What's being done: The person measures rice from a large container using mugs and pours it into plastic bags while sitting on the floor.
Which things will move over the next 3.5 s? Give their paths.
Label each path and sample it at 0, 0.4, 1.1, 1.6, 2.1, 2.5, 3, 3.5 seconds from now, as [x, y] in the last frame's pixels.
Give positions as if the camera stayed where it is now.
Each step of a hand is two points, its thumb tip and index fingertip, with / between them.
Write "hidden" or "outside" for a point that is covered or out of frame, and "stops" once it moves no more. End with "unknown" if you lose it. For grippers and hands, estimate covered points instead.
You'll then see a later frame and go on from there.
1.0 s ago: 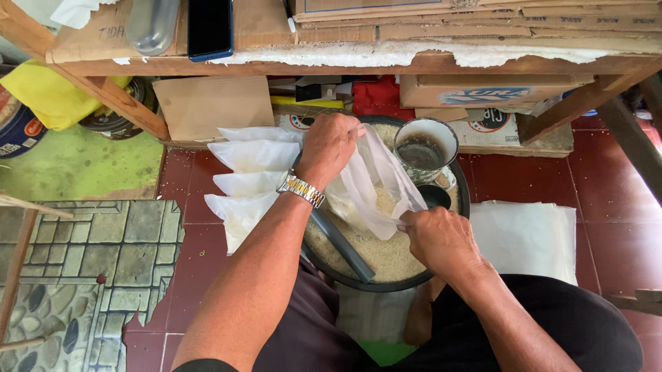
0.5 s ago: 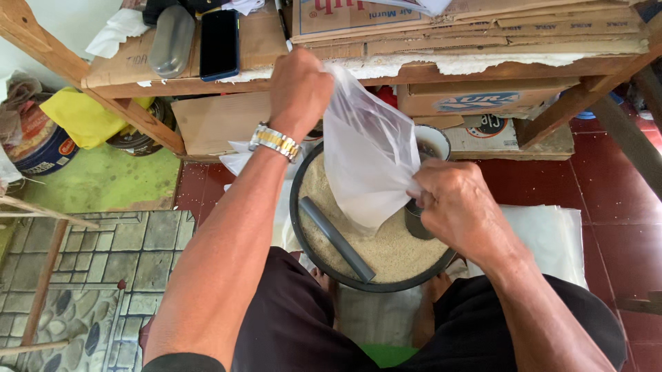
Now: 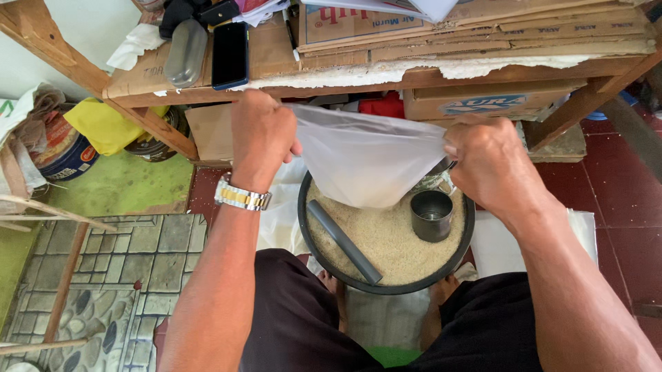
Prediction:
translucent plastic bag of rice: [367, 155] [353, 166] [353, 172] [338, 162] [347, 164] [353, 156] [354, 157] [363, 159]
left hand: [276, 137]/[283, 142] [294, 126]/[304, 130] [277, 122]/[275, 140] [261, 124]/[264, 118] [306, 153]/[303, 149] [310, 142]/[305, 139] [309, 140]/[303, 139] [327, 188]/[324, 161]
right hand: [473, 159]/[473, 167] [425, 162]/[417, 168] [417, 161]/[436, 176] [371, 181]/[396, 140] [384, 137]/[396, 158] [414, 137]/[425, 156] [376, 199]/[387, 187] [396, 184]/[399, 192]

